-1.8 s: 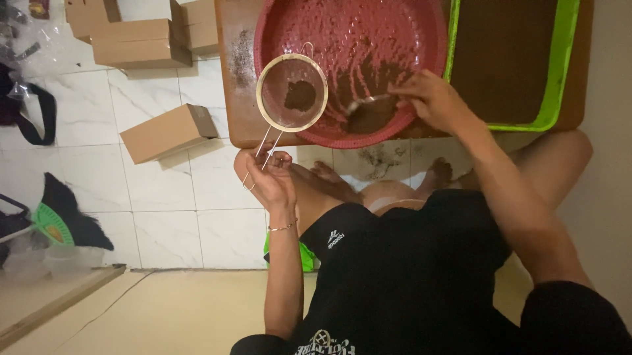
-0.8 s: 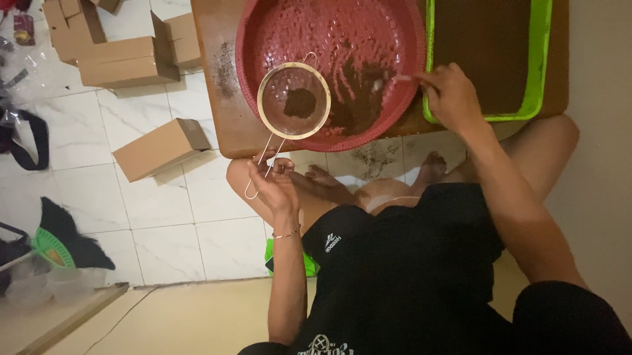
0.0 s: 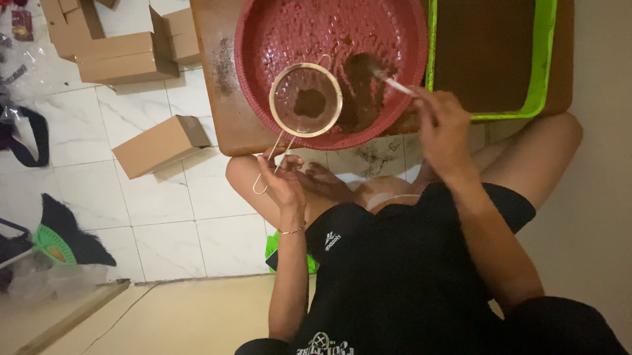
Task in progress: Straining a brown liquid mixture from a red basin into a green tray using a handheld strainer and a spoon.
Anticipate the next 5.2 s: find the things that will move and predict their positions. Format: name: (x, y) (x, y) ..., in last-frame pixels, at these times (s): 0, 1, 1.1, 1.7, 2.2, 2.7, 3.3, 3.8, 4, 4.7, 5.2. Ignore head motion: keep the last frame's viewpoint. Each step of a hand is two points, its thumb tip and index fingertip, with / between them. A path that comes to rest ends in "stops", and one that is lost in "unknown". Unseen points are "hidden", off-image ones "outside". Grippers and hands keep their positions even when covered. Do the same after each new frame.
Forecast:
metal mesh strainer: (305, 102) (294, 106) (293, 105) (298, 108) (300, 111) (305, 108) (305, 112) (302, 111) (305, 111) (314, 110) (322, 108)
metal spoon: (391, 82) (369, 74) (380, 95) (389, 80) (409, 66) (402, 74) (384, 117) (389, 75) (387, 96) (399, 84) (384, 110)
right hand: (418, 104)/(406, 93) (396, 83)/(382, 71) (403, 96)/(390, 88) (410, 85)/(391, 78) (429, 85)/(421, 78) (425, 94)/(418, 87) (406, 126)/(399, 122) (410, 88)/(401, 84) (414, 104)/(401, 97) (421, 97)/(410, 90) (408, 122)/(397, 112)

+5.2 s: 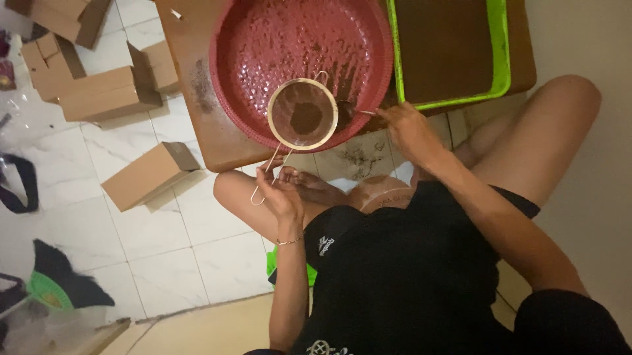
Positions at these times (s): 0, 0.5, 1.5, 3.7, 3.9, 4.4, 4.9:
metal mesh strainer: (302, 116) (334, 87) outside outside outside outside outside
metal spoon: (363, 111) (401, 111) stops
left hand: (254, 169)/(271, 164) (279, 140)/(290, 139) outside/(394, 2) outside outside outside outside
right hand: (390, 121)/(378, 112) (413, 115)/(412, 90) outside outside outside outside outside

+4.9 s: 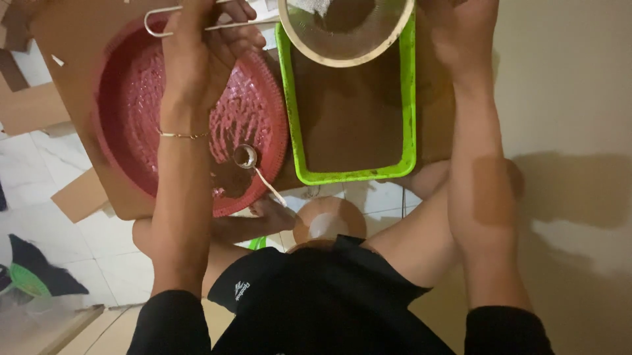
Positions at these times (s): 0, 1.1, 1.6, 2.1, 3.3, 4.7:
metal mesh strainer: (343, 15) (338, 11) (328, 20) (313, 25) (331, 73) (333, 37)
left hand: outside/(235, 5) outside (201, 7)/(226, 12) (193, 25)/(218, 29) (233, 106)/(262, 108) (208, 63)/(233, 66)
right hand: outside (438, 102)/(440, 105) (419, 0)/(424, 8) outside (395, 35)/outside (433, 7)/outside

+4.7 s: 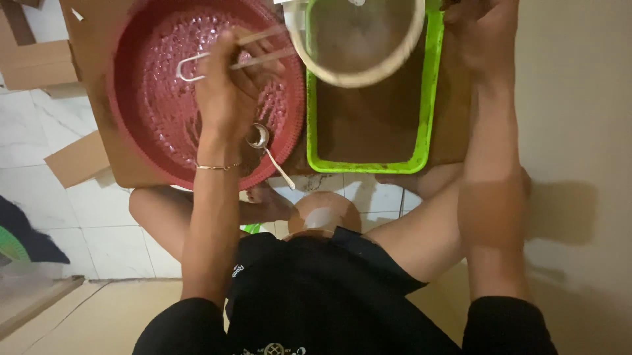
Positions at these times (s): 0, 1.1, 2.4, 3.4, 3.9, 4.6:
metal mesh strainer: (353, 25) (255, 28) (181, 79) (192, 103) (156, 144) (138, 156)
metal spoon: (271, 156) (271, 156) (271, 156) (271, 156) (271, 156) (235, 163)
left hand: (224, 35)/(249, 42) (143, 66)/(177, 59) (96, 151)/(137, 147) (127, 161)/(151, 157) (116, 199)/(131, 192) (101, 214)/(123, 203)
right hand: (447, 10)/outside (315, 95)/(310, 48) (321, 171)/(332, 148) (330, 142)/(315, 116) (254, 175)/(276, 163) (250, 177)/(262, 179)

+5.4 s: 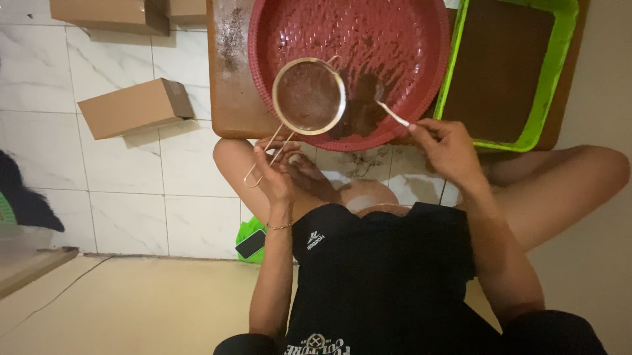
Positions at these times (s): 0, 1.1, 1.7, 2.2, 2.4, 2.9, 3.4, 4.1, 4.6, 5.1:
metal mesh strainer: (308, 98) (298, 83) (303, 90) (302, 91) (302, 91) (304, 91) (308, 91) (333, 92) (312, 91) (297, 90)
metal spoon: (390, 111) (346, 111) (378, 118) (400, 102) (405, 116) (401, 121) (386, 121) (379, 98) (406, 79) (401, 114)
left hand: (254, 146)/(274, 145) (241, 144)/(260, 138) (245, 147)/(265, 141) (245, 148)/(267, 141) (245, 147)/(267, 140) (249, 146)/(269, 139) (252, 146)/(272, 140) (271, 141)/(291, 140) (253, 143)/(271, 137) (243, 146)/(262, 141)
right hand: (410, 131)/(405, 134) (369, 123)/(362, 115) (411, 126)/(399, 120) (435, 115)/(426, 107) (433, 126)/(427, 117) (419, 135)/(414, 129) (407, 129)/(401, 122) (411, 111)/(402, 95) (431, 98)/(423, 89) (424, 119)/(414, 113)

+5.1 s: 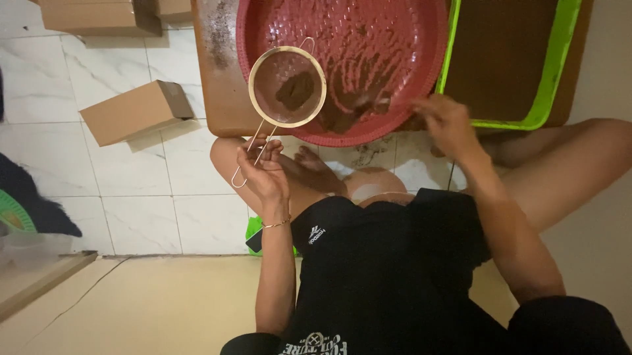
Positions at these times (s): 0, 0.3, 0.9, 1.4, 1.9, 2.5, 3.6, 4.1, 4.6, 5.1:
metal mesh strainer: (286, 89) (294, 88) (297, 87) (321, 88) (322, 80) (338, 30) (576, 9) (581, 7) outside outside
metal spoon: (397, 105) (418, 96) (386, 116) (353, 93) (398, 106) (397, 112) stops
left hand: (236, 149)/(254, 142) (239, 147)/(258, 140) (244, 143)/(262, 138) (260, 140)/(278, 136) (261, 138)/(279, 133) (275, 108)/(292, 99) (466, 25)/(487, 35) (472, 12)/(493, 20) outside outside
right hand: (418, 109)/(408, 103) (439, 116)/(432, 107) (410, 127)/(403, 122) (384, 118)/(376, 102) (415, 121)/(413, 118) (534, 74)/(534, 39) outside outside outside outside

